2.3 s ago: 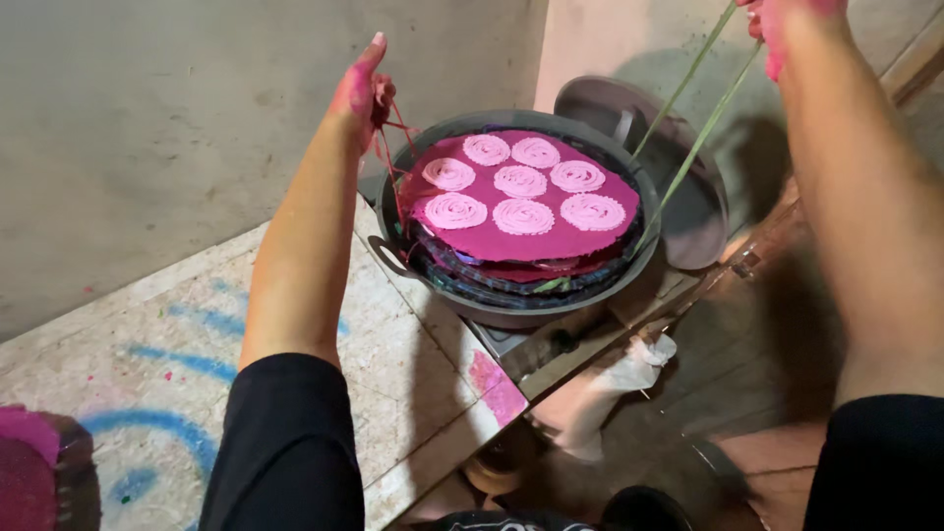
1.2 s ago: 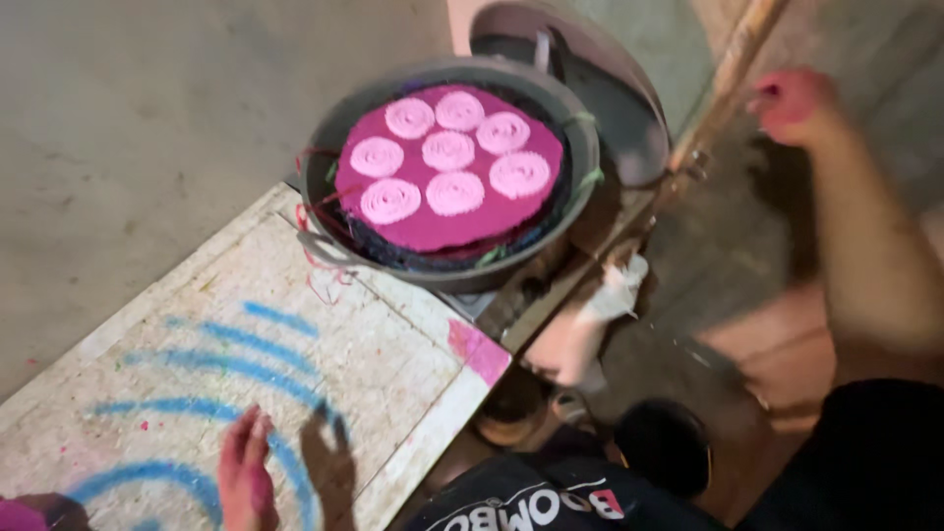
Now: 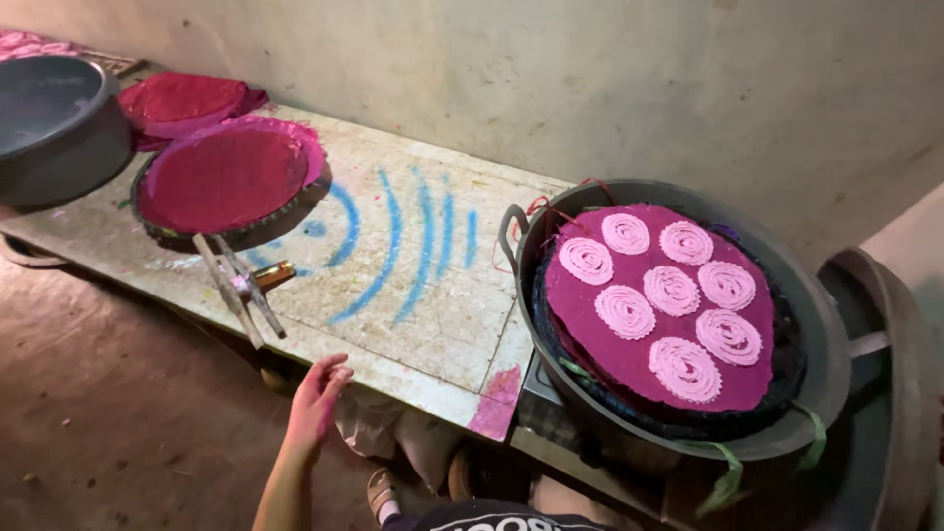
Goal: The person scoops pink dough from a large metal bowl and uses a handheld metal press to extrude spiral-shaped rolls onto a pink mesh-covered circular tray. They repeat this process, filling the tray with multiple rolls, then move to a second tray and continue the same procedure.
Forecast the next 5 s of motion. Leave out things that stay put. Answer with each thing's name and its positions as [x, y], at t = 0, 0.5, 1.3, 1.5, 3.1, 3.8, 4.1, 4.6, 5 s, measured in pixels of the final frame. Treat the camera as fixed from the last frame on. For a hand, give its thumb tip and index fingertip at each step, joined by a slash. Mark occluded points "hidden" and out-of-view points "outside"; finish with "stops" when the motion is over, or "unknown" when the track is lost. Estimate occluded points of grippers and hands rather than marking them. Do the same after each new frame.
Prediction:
large round metal lid: [878, 383] [835, 372] [749, 350] [735, 348] [621, 352] hidden hidden hidden hidden
two-handled dough press with copper nozzle: [245, 286] [245, 286] [245, 286] [245, 286] [245, 286] [233, 342] [275, 275] [184, 185] [147, 159]
round tray covered with pink mesh: [229, 180] [229, 180] [229, 180] [229, 180] [229, 180] [229, 180] [229, 180] [249, 226] [213, 188]
left hand: [345, 375]/[345, 359] [269, 314]/[269, 296] [562, 353]/[522, 326] [563, 355]/[526, 334] [389, 454]/[395, 442] [132, 512]/[141, 496] [140, 413]/[145, 403] [199, 242]/[188, 232] [172, 156]/[209, 158]

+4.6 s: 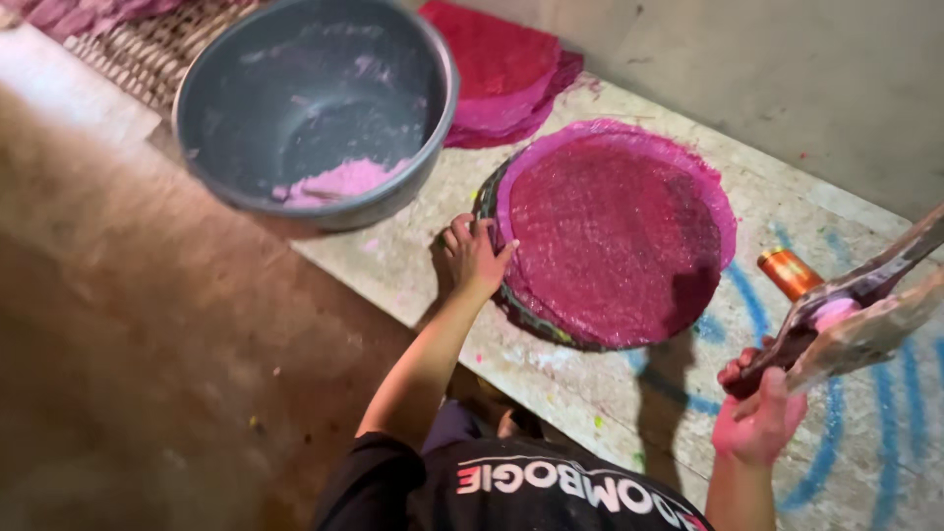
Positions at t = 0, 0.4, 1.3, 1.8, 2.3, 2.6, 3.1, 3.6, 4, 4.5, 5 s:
two-handled dough press with copper nozzle: [844, 322] [619, 208] [577, 166] [602, 161] [619, 187] [600, 171] [568, 159] [587, 157] [552, 157] [594, 161] [537, 142]
round tray covered with pink mesh: [609, 236] [596, 191] stops
left hand: [515, 246]/[489, 224] [541, 122]/[586, 122] [504, 113]/[520, 135] [521, 110]/[556, 127] [546, 154]/[572, 156] [523, 110]/[544, 131] [501, 106]/[512, 129] [523, 100]/[533, 121] [485, 109]/[499, 128] [531, 112]/[543, 132] [467, 95]/[482, 115]
right hand: [777, 373]/[779, 343] [677, 288]/[638, 312] [627, 229]/[629, 270] [667, 231]/[660, 267] [673, 247]/[659, 287] [657, 248]/[651, 302] [625, 227]/[622, 270] [648, 222]/[648, 264] [608, 223]/[611, 271] [655, 227]/[656, 274] [595, 209]/[601, 252]

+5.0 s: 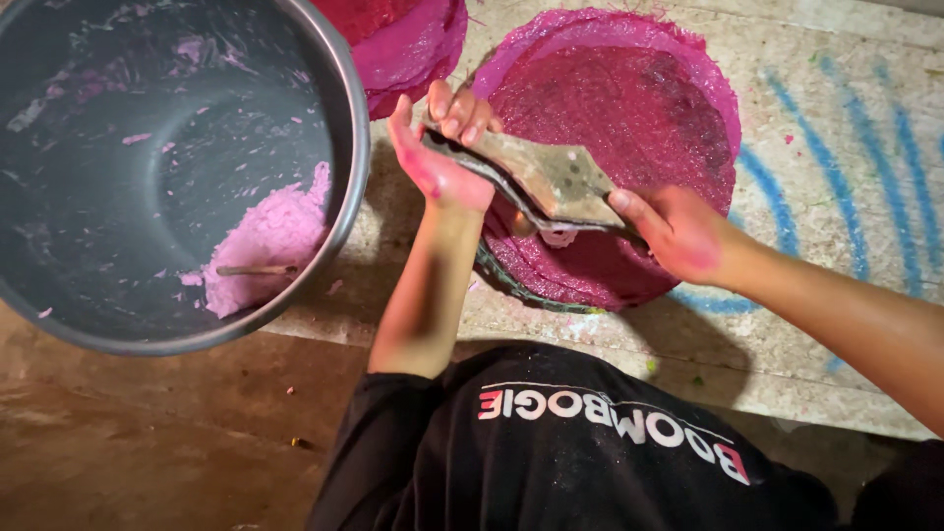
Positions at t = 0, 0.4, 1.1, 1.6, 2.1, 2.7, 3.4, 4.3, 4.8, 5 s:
two-handled dough press with copper nozzle: [549, 183] [631, 217] [567, 159] [584, 218] [662, 183] [583, 137] [563, 165] [724, 180] [796, 218] [791, 224]
left hand: [407, 98]/[438, 121] [492, 122]/[518, 147] [425, 73]/[455, 96] [445, 134]/[472, 155] [535, 85]/[558, 111] [446, 39]/[475, 65] [489, 180]/[486, 153] [572, 252]/[573, 226] [550, 248]/[568, 225] [541, 248]/[562, 230]
right hand: [618, 199]/[630, 239] [698, 229]/[718, 290] [629, 173]/[641, 203] [647, 228]/[657, 276] [726, 202]/[735, 249] [643, 151]/[649, 183] [626, 184]/[636, 215] [773, 247]/[711, 250] [832, 298]/[751, 280] [826, 298]/[750, 284]

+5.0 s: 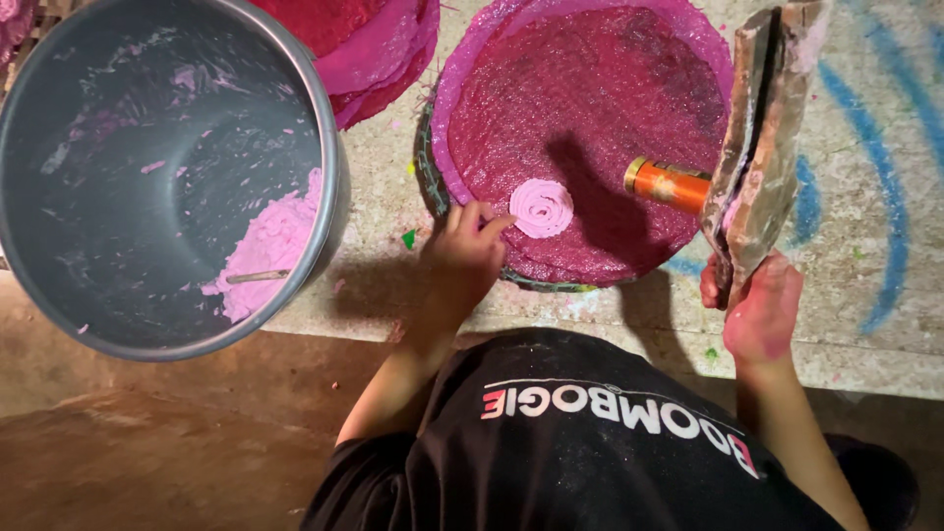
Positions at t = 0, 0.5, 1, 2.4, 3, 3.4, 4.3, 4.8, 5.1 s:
two-handled dough press with copper nozzle: [752, 184] [755, 189] [757, 190] [409, 394] outside [102, 324] [90, 364] [141, 286] [162, 256]
small flat dough spatula: [258, 276] [258, 276] [258, 276] [258, 276] [258, 276] [273, 295] [297, 301] [299, 231] [197, 273]
left hand: [497, 238]/[514, 217] [508, 262]/[527, 232] [500, 253]/[518, 224] [356, 451]/[401, 414] [219, 346]/[237, 311] [192, 336]/[194, 301] [158, 350]/[92, 325] [191, 312]/[83, 262] [214, 280]/[161, 229]
right hand: [790, 263]/[720, 253] [788, 267]/[722, 256] [787, 272]/[721, 257] [564, 249]/[538, 248] [402, 182]/[388, 144] [300, 294]/[304, 278] [348, 295]/[328, 290] [331, 211]/[335, 212] [261, 266]/[224, 254]

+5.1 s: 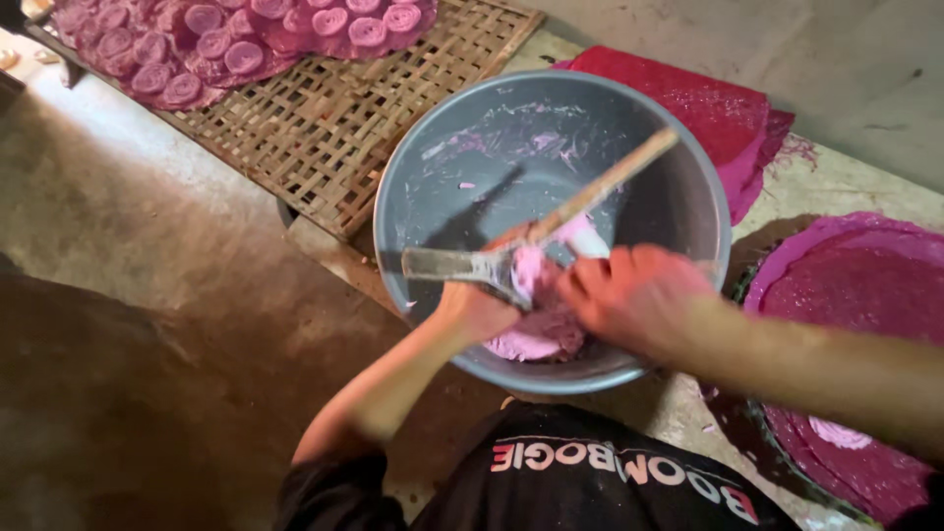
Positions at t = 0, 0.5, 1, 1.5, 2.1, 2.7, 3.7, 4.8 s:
two-handled dough press with copper nozzle: [528, 251] [539, 243] [506, 228] [473, 203] [457, 202] [429, 236] [646, 416] outside
round tray covered with pink mesh: [855, 361] [855, 361] [855, 361] [855, 361] [855, 361] [855, 361] [855, 361] [794, 336]
small flat dough spatula: [568, 280] [570, 269] [572, 255] [547, 240] [598, 243] [587, 236] [498, 271] [498, 271]
left hand: [554, 291]/[542, 232] [553, 274]/[550, 227] [522, 261]/[511, 204] [490, 215]/[448, 157] [487, 244]/[460, 164] [422, 298]/[439, 252] [614, 421]/[626, 388] [681, 311]/[664, 282]
right hand: [621, 305]/[586, 278] [620, 295]/[592, 264] [660, 283]/[631, 256] [590, 284]/[569, 241] [627, 268]/[608, 236] [607, 268]/[582, 250] [771, 525]/[753, 440] outside

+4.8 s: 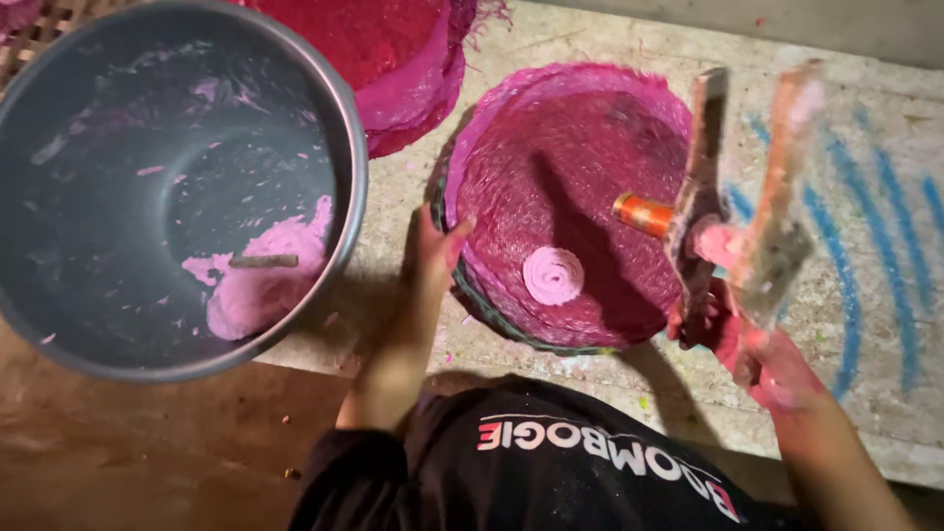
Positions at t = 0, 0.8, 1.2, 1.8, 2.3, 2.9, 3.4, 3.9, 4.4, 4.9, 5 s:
two-handled dough press with copper nozzle: [730, 243] [606, 220] [584, 212] [612, 201] [639, 178] [698, 159] [576, 209] [548, 217] [552, 220] [526, 216] [544, 223]
round tray covered with pink mesh: [575, 207] [561, 192] stops
left hand: [476, 220]/[461, 193] [466, 142]/[485, 127] [434, 126]/[459, 134] [450, 101]/[508, 91] [524, 263]/[524, 210] [225, 268]/[223, 252] [398, 130]/[461, 79] [416, 140]/[441, 148] [404, 138]/[432, 146] [373, 124]/[407, 135] [387, 132]/[422, 140]
right hand: [736, 336]/[691, 283] [678, 233]/[655, 290] [644, 232]/[646, 277] [692, 227]/[665, 270] [703, 225]/[643, 244] [739, 198]/[696, 214] [658, 218]/[639, 264] [608, 235]/[612, 271] [618, 237]/[618, 267] [596, 236]/[598, 271] [617, 240]/[618, 285]

